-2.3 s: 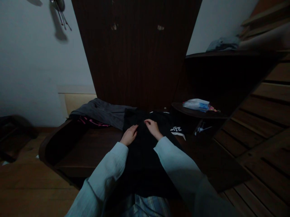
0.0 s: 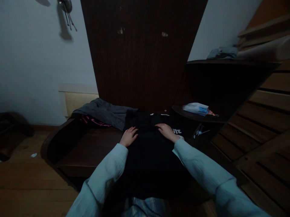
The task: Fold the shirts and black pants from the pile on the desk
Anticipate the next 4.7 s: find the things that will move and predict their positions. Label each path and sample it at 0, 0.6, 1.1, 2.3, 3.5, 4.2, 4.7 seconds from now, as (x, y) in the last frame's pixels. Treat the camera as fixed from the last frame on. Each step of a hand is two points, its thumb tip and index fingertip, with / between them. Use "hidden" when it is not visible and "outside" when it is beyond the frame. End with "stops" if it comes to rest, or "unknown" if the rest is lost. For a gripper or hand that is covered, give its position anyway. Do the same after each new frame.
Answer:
black pants with white Nike logo: (150, 158) (150, 158) (144, 158) (149, 158) (146, 160) (148, 162) (145, 162)
left hand: (137, 134)/(138, 129) (137, 134)/(138, 129) (137, 135)/(138, 129) (138, 136)/(140, 131) (140, 138)/(143, 133) (147, 143)/(143, 132) (142, 138)/(143, 132)
right hand: (159, 129)/(154, 127) (154, 129)/(151, 129) (144, 129)/(144, 127) (157, 123)/(159, 123) (147, 132)/(146, 132) (184, 162)/(183, 162) (187, 200)/(177, 189)

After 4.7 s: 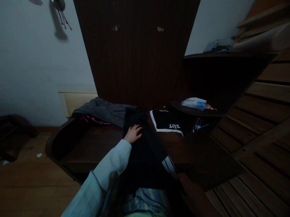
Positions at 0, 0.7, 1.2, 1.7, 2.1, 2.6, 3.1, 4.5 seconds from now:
left hand: (141, 135)/(142, 128) (144, 136)/(149, 133) (140, 131)/(143, 128) (139, 127)/(142, 124) (142, 129)/(142, 122) (142, 130)/(139, 122) (143, 133)/(141, 126) (140, 132)/(143, 126)
right hand: (185, 190)/(175, 180) (186, 169)/(193, 176) (175, 200)/(165, 190) (162, 198)/(156, 184) (148, 150)/(146, 141) (153, 140)/(153, 138) (154, 140)/(153, 139) (140, 143)/(137, 144)

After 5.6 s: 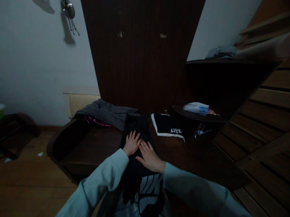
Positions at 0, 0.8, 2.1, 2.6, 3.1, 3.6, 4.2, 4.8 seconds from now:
left hand: (140, 141)/(140, 134) (141, 139)/(143, 133) (141, 138)/(141, 132) (141, 139)/(141, 133) (141, 139)/(142, 133) (134, 133)/(136, 129) (132, 129)/(135, 127) (125, 129)/(128, 128)
right hand: (136, 158)/(138, 146) (147, 126)/(147, 131) (144, 126)/(141, 123) (137, 129)/(133, 126) (135, 128)/(134, 126) (141, 128)/(138, 128) (135, 131)/(134, 130) (135, 131)/(134, 130)

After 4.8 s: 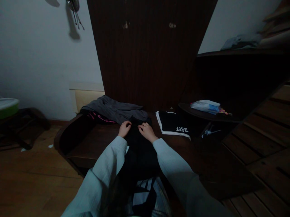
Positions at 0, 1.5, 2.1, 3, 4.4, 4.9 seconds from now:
left hand: (129, 126)/(131, 125) (138, 129)/(141, 126) (137, 129)/(138, 123) (138, 129)/(140, 126) stops
right hand: (139, 128)/(138, 127) (147, 125)/(144, 124) (144, 127)/(141, 125) (145, 127)/(140, 125) (142, 127)/(139, 127) (136, 136)/(137, 128)

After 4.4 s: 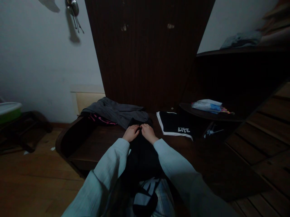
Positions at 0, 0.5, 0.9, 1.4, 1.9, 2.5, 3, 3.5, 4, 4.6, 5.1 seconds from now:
black pants with white Nike logo: (144, 162) (144, 164) (143, 160) (146, 160) (145, 161) (145, 155) (140, 156) (141, 157) (142, 162) (142, 150) (143, 146)
left hand: (139, 131)/(141, 127) (137, 131)/(141, 127) (138, 148)/(140, 140) (151, 171)/(149, 152) (150, 172)/(149, 154) (147, 167)/(148, 155) (127, 126)/(126, 128) (130, 127)/(129, 127) (141, 136)/(142, 135) (124, 121)/(129, 123) (131, 125)/(130, 123)
right hand: (143, 129)/(140, 128) (137, 138)/(138, 130) (137, 137)/(138, 129) (136, 137)/(138, 128) (136, 136)/(139, 128) (153, 126)/(152, 125) (151, 130)/(152, 128) (150, 128)/(149, 126) (140, 132)/(143, 132) (143, 101)/(143, 100) (140, 111)/(141, 108)

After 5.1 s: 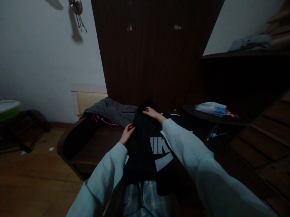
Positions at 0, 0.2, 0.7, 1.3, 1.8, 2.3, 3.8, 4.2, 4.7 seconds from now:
left hand: (134, 126)/(133, 124) (135, 128)/(133, 123) (136, 129)/(134, 124) (132, 133)/(133, 130) (132, 134)/(132, 128) (132, 134)/(131, 129) (133, 141)/(133, 137) (134, 145)/(133, 132) (132, 143)/(134, 140)
right hand: (143, 112)/(145, 109) (149, 122)/(148, 121) (146, 136)/(148, 137) (146, 137)/(144, 137) (146, 139)/(144, 138) (148, 138)/(147, 138) (146, 140)/(146, 140) (147, 142)/(145, 142) (148, 142)/(146, 141)

